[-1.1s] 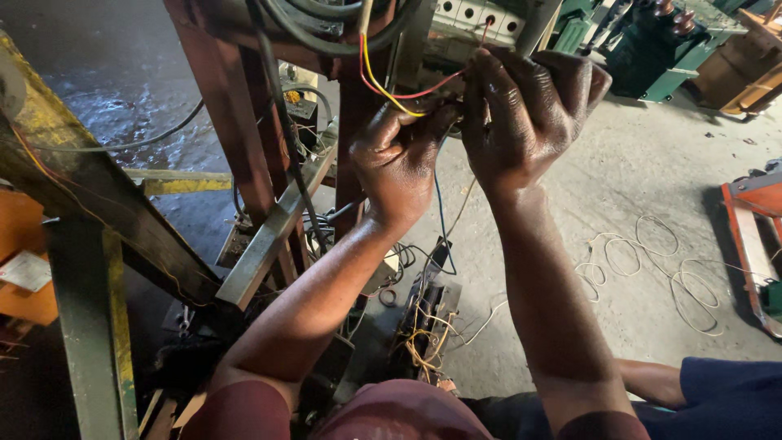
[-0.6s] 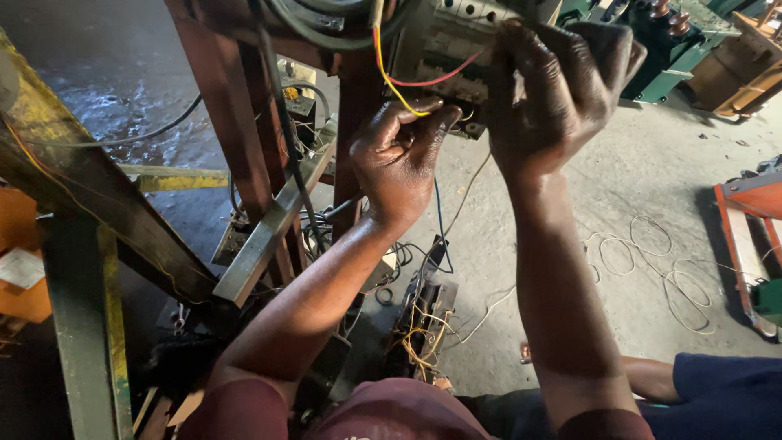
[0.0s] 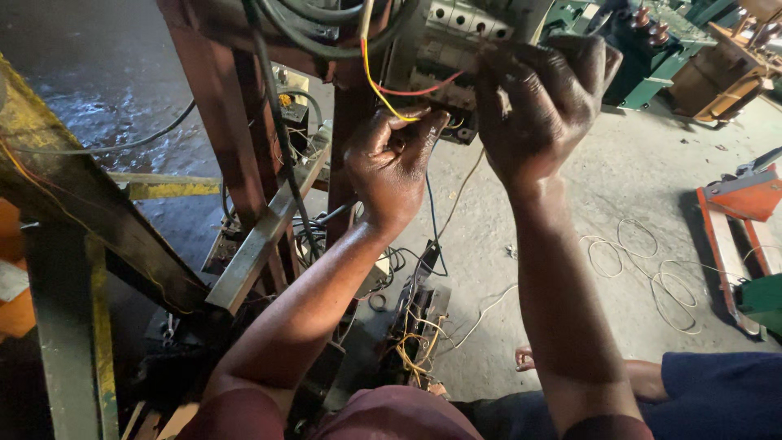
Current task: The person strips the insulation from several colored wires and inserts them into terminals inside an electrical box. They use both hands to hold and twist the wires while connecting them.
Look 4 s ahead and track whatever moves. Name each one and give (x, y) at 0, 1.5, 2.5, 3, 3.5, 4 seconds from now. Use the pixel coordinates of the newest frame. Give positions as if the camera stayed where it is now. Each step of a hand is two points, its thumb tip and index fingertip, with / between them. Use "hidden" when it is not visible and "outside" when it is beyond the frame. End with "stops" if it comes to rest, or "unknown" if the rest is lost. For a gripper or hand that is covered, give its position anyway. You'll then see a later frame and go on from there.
yellow wire: (385, 101) (391, 124) (391, 124) hidden hidden hidden
left hand: (450, 101)/(431, 92) (371, 133)/(320, 114) (458, 62)/(465, 42) (461, 68)/(475, 46) (447, 141)/(472, 121) (372, 384)/(375, 373)
right hand: (484, 62)/(487, 53) (497, 221)/(500, 234) (470, 308)/(475, 304) (465, 315)/(472, 313) (456, 361)/(460, 353) outside

